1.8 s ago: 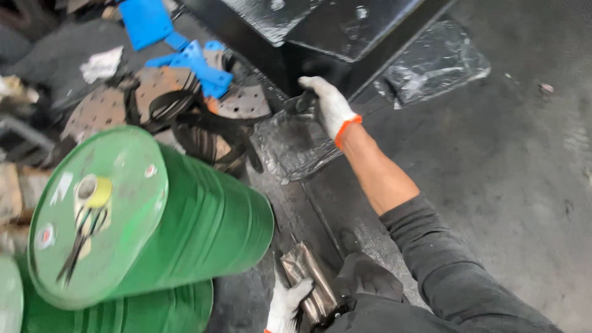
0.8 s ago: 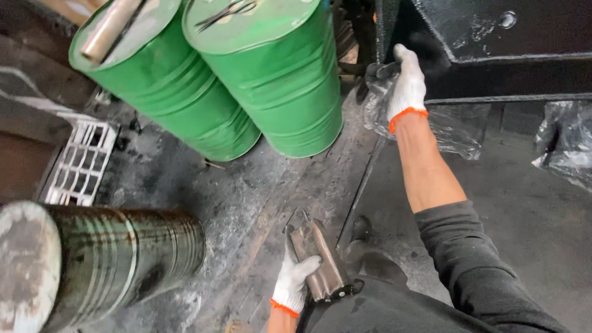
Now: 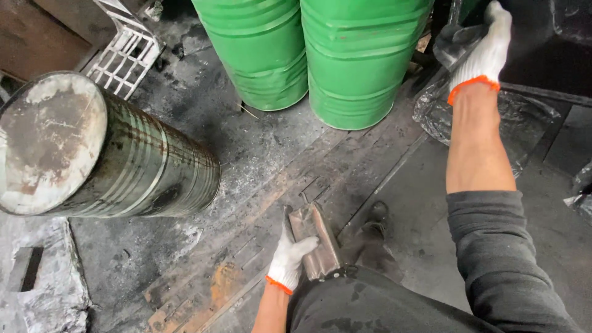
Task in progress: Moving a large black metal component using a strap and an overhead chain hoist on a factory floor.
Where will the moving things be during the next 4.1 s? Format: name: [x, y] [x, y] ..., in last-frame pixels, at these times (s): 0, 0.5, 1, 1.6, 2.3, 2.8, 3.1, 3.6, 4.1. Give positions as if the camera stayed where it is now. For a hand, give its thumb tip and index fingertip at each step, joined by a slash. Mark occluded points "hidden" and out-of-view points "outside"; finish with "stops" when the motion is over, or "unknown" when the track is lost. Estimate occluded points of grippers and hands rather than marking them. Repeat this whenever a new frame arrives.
large black metal component: [536, 44] [556, 76] outside [549, 200] [488, 323] outside outside outside outside
plastic-wrapped hoist remote control: [314, 241] [305, 267] [318, 325] outside outside outside outside outside outside
dark cloth pad: [454, 45] [441, 66] [424, 94] [401, 184] [375, 309] outside outside outside outside
left hand: [314, 241]/[294, 210] [304, 269]/[282, 227] [318, 330]/[301, 274] outside/[303, 325] outside outside outside outside outside
right hand: [500, 4]/[477, 10] [485, 22]/[461, 23] [479, 51]/[443, 48] [458, 156]/[404, 162] [431, 320]/[401, 273] outside/[374, 326] outside outside outside

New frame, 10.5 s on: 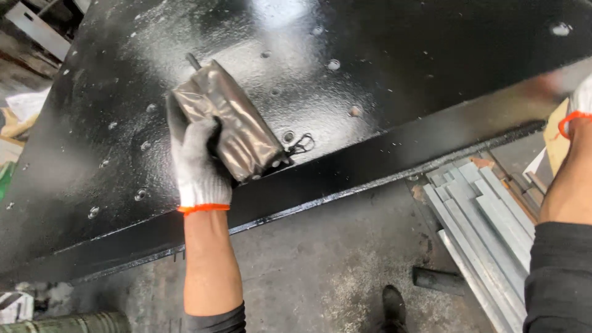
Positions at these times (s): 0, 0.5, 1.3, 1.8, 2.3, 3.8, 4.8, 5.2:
large black metal component: hidden hidden [266, 113] [270, 107] [291, 125] [233, 74] [272, 109] [239, 107]
plastic-wrapped hoist remote control: [229, 120] [262, 144] [208, 157] [209, 146] [213, 160] [135, 146] [164, 177] [163, 176]
left hand: [212, 122]/[175, 85] [243, 145]/[203, 112] [187, 162]/[162, 123] [188, 150]/[159, 112] [192, 168]/[157, 132] [95, 165]/[67, 128] [112, 187]/[85, 142] [129, 188]/[109, 152]

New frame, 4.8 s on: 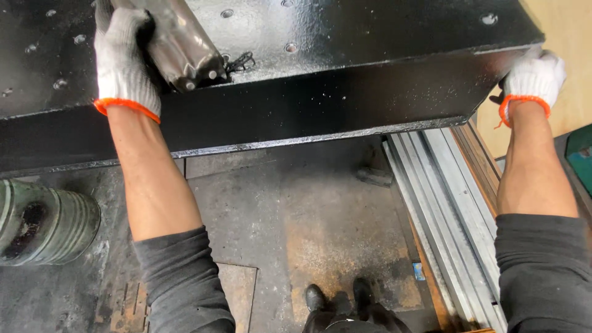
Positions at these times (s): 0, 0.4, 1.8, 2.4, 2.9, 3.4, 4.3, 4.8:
large black metal component: [268, 51] [240, 35] outside outside outside outside outside outside
plastic-wrapped hoist remote control: [178, 39] [174, 44] [173, 20] outside outside outside outside outside
dark cloth pad: hidden hidden [535, 54] [549, 18] outside outside outside outside
left hand: [139, 21]/outside [148, 36]/[130, 11] outside outside outside outside outside outside
right hand: [535, 53]/[530, 59] [527, 62]/[525, 66] [531, 57]/[533, 48] [551, 12]/[548, 15] outside outside outside outside

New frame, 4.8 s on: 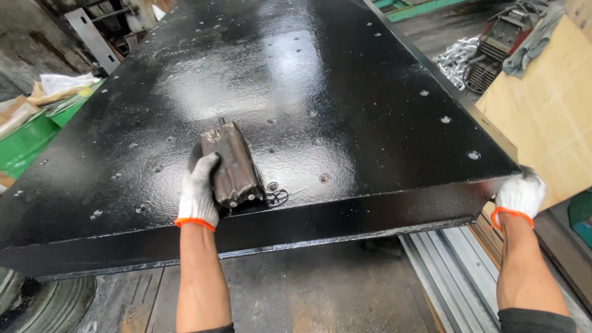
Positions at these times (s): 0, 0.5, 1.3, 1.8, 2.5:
large black metal component: [259, 120] [257, 96] [259, 86] [268, 102] [270, 116]
plastic-wrapped hoist remote control: [231, 165] [229, 160] [228, 160] [239, 167] [239, 181]
left hand: [213, 156]/[203, 140] [210, 148]/[199, 134] [207, 150]/[203, 135] [222, 161]/[212, 144] [222, 175]/[208, 157]

